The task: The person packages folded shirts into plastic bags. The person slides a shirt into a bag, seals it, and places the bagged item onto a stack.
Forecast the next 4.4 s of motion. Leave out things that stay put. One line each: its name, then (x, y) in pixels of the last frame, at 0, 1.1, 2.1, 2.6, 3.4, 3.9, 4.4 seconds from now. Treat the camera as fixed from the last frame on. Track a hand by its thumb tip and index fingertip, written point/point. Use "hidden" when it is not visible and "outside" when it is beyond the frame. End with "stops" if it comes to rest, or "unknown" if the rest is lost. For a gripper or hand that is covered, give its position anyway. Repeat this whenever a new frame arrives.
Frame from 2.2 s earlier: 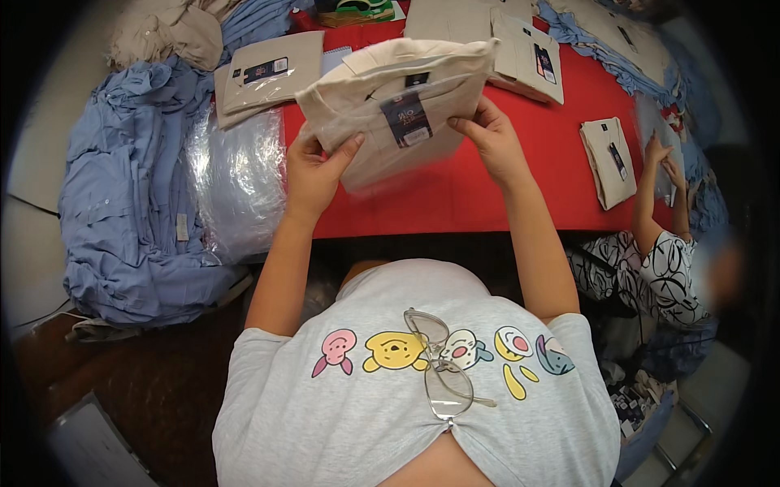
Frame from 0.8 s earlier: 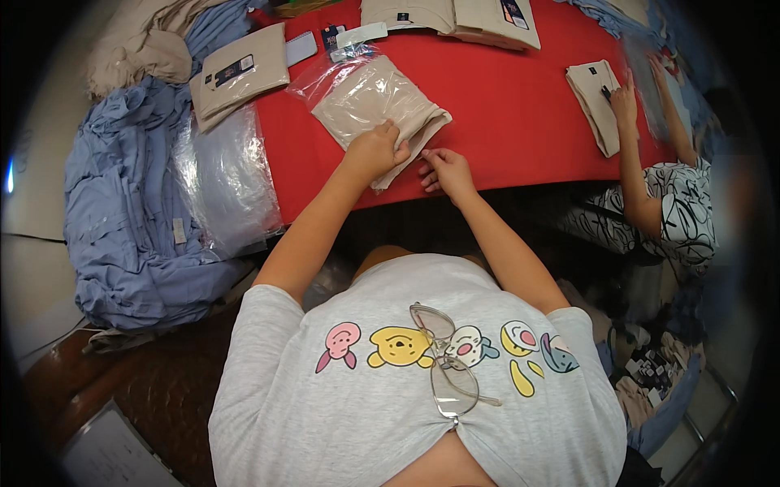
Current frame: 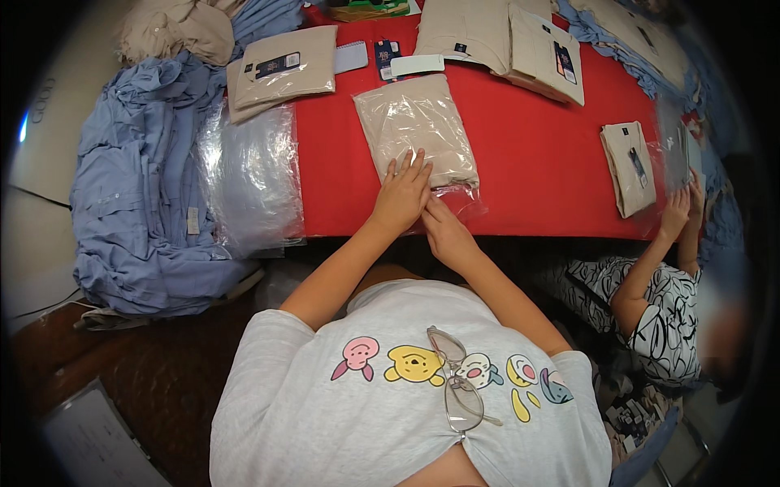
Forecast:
beige folded shirt in clear plastic bag: (416, 136) (421, 131) (426, 141) (428, 155) (423, 165) stops
left hand: (428, 189)/(429, 161) (442, 121)/(453, 95) (463, 199)/(481, 173) (461, 206)/(477, 181) (425, 211)/(435, 178) unknown
right hand: (427, 222)/(420, 201) (425, 194)/(424, 158) (492, 214)/(493, 207) (483, 255)/(482, 249) (428, 252)/(422, 240) (439, 252)/(432, 240) (438, 270)/(432, 262)

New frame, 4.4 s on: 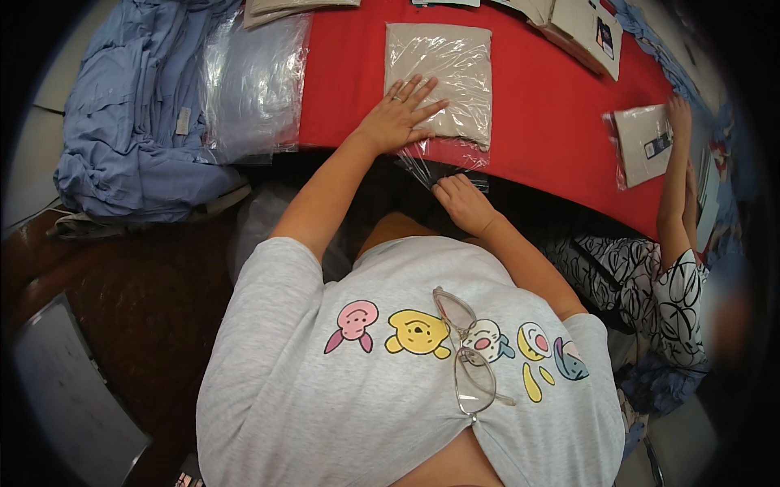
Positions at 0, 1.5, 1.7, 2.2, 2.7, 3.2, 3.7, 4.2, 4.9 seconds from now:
beige folded shirt in clear plastic bag: (439, 88) (446, 64) (444, 68) (445, 67) (441, 57) (438, 47) (439, 54) (438, 50) (406, 57)
right hand: (443, 198)/(437, 189) (464, 169)/(460, 131) (496, 163)/(487, 138) (499, 112)/(492, 123) (483, 101)/(493, 80) (448, 80)/(460, 45) (447, 84)/(460, 51) (487, 35)/(503, 37) (426, 27)/(455, 23)

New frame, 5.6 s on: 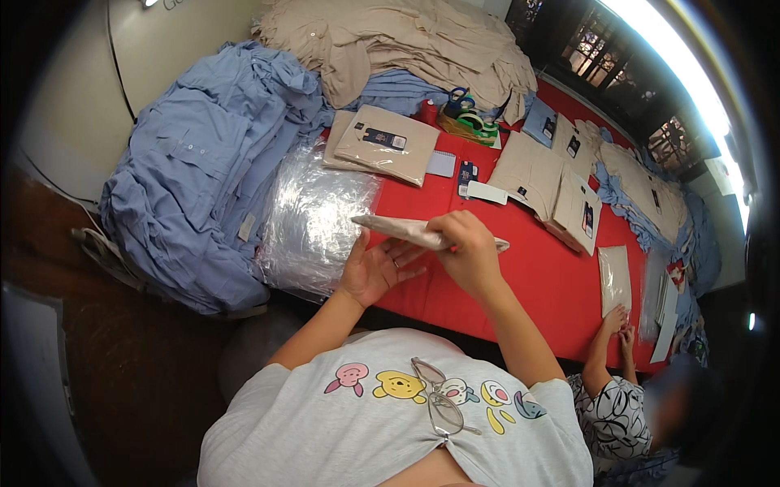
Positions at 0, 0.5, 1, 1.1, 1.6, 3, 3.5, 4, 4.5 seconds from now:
beige folded shirt in clear plastic bag: (420, 233) (374, 113) (339, 145) (339, 145) (339, 145) (370, 133) stops
clear plastic bag: hidden (327, 220) (316, 230) (319, 231) (378, 263) (512, 296) (526, 350) (520, 342) (524, 364)
beige folded shirt with hang tags: (576, 209) (576, 209) (576, 209) (576, 209) (576, 209) (576, 209) (576, 209) (575, 210) (513, 289)
left hand: (374, 229)/(414, 231) (336, 120)/(329, 112) (339, 249)/(338, 225) (338, 241)/(341, 225) (386, 253)/(395, 244) (363, 150)/(360, 175) (532, 201)/(530, 214) (557, 210)/(546, 205) (481, 298)/(471, 288)
right hand: (436, 248)/(431, 229) (458, 283)/(455, 259) (465, 318)/(467, 305) (457, 308)/(457, 296) (404, 243)/(399, 242) (551, 305)/(548, 298) (548, 342)/(547, 327) (526, 340)/(519, 331) (536, 358)/(530, 359)

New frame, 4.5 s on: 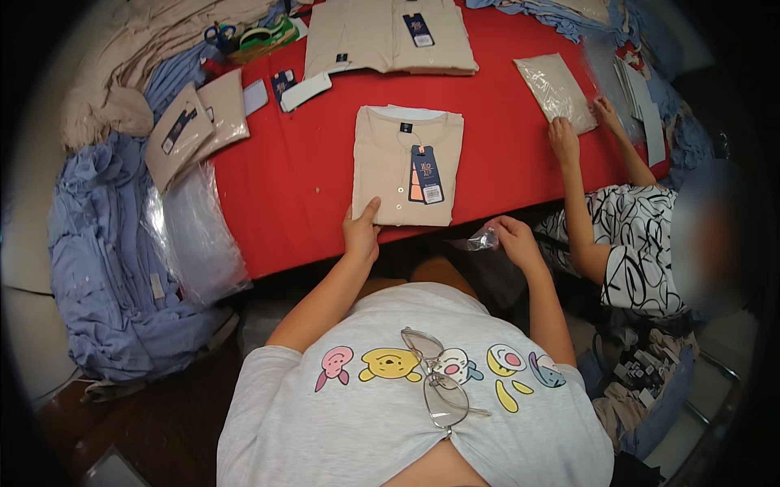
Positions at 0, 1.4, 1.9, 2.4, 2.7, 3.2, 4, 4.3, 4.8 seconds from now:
clear plastic bag: (478, 242) (438, 240) (440, 293) (449, 294) (460, 269) (425, 244) (419, 289) (414, 282) (436, 275)
beige folded shirt with hang tags: (407, 167) (363, 207) (360, 209) (362, 207) (367, 219) stops
left hand: (379, 198)/(368, 190) (331, 177)/(331, 166) (394, 185)/(393, 150) (406, 189)/(398, 154) (442, 270)/(445, 227) (356, 221)/(365, 219) (453, 345)/(431, 317) (425, 318)/(416, 294) (420, 287)/(419, 282)
right hand: (493, 225)/(489, 228) (410, 174)/(408, 172) (421, 247)/(421, 248) (445, 256)/(440, 250) (478, 229)/(466, 229) (488, 302)/(478, 282) (431, 261)/(420, 275) (448, 281)/(437, 294) (441, 287)/(443, 297)

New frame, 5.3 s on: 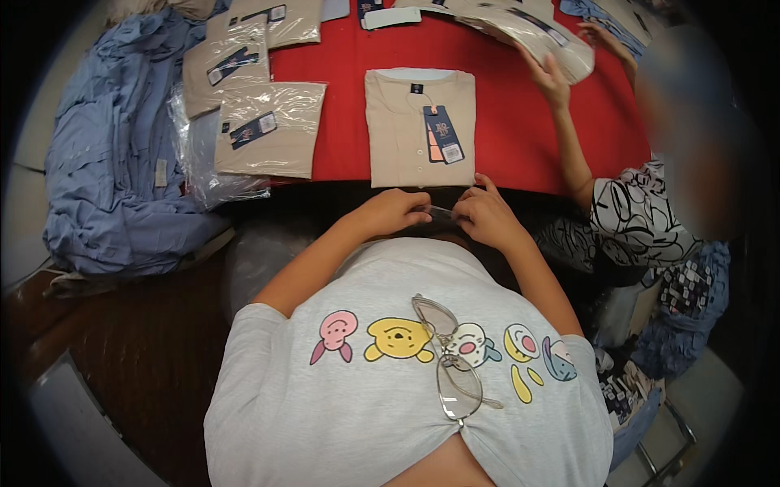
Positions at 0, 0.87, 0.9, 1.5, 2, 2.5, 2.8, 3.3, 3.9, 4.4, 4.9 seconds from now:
clear plastic bag: (439, 217) (433, 212) (432, 212) (420, 209) (420, 197) (426, 187) (423, 193) (428, 208) (417, 201) stops
left hand: (427, 223)/(421, 217) (396, 204)/(396, 201) (392, 204)/(392, 200) (364, 180)/(362, 182) (370, 159)/(368, 158) (383, 133)/(383, 127) (382, 145)/(377, 142) (380, 184)/(376, 183) (369, 189)/(365, 188) (370, 185)/(365, 184) (361, 180)/(357, 179)
right hand: (462, 227)/(453, 211) (487, 189)/(487, 184) (486, 190)/(486, 185) (474, 187)/(476, 183) (482, 183)/(484, 178) (486, 176)/(492, 174) (473, 178)/(479, 175) (483, 201)/(485, 197) (474, 172)/(473, 169) (479, 169)/(480, 165) (468, 166)/(469, 162)

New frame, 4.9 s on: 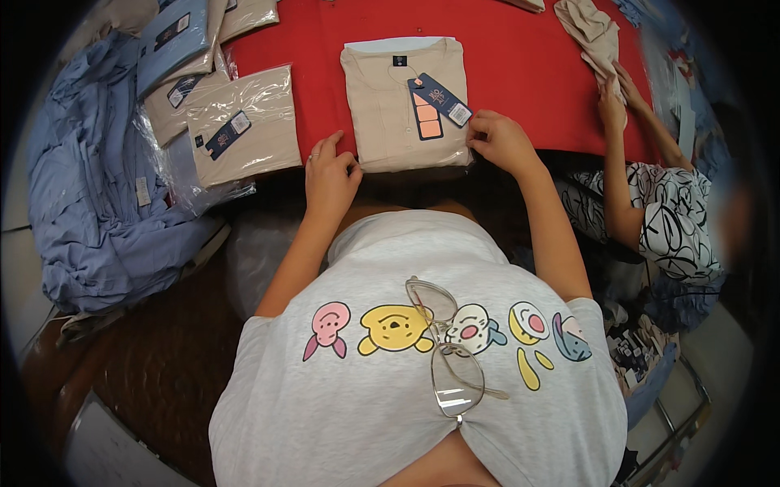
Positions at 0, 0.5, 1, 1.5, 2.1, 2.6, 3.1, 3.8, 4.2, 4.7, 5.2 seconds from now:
clear plastic bag: (414, 183) (412, 178) (411, 170) (411, 169) (409, 166) (411, 148) (410, 141) (414, 137) (413, 120) (412, 103) (412, 99)
left hand: (354, 169)/(351, 169) (352, 162)/(349, 162) (351, 155)/(346, 155) (350, 139)/(347, 135) (356, 133)/(354, 129) (352, 110)/(348, 106) (350, 121)/(342, 119) (353, 107)/(348, 104) (353, 87)/(351, 80) (364, 79)/(354, 78) (358, 79)/(352, 75)
right hand: (474, 142)/(475, 138) (467, 144)/(468, 137) (467, 141)/(469, 136) (467, 140)/(469, 136) (462, 140)/(467, 137) (468, 108)/(471, 104) (477, 126)/(480, 122) (477, 106)/(479, 102) (469, 89)/(474, 85) (463, 66)/(467, 59) (456, 50)/(459, 46)

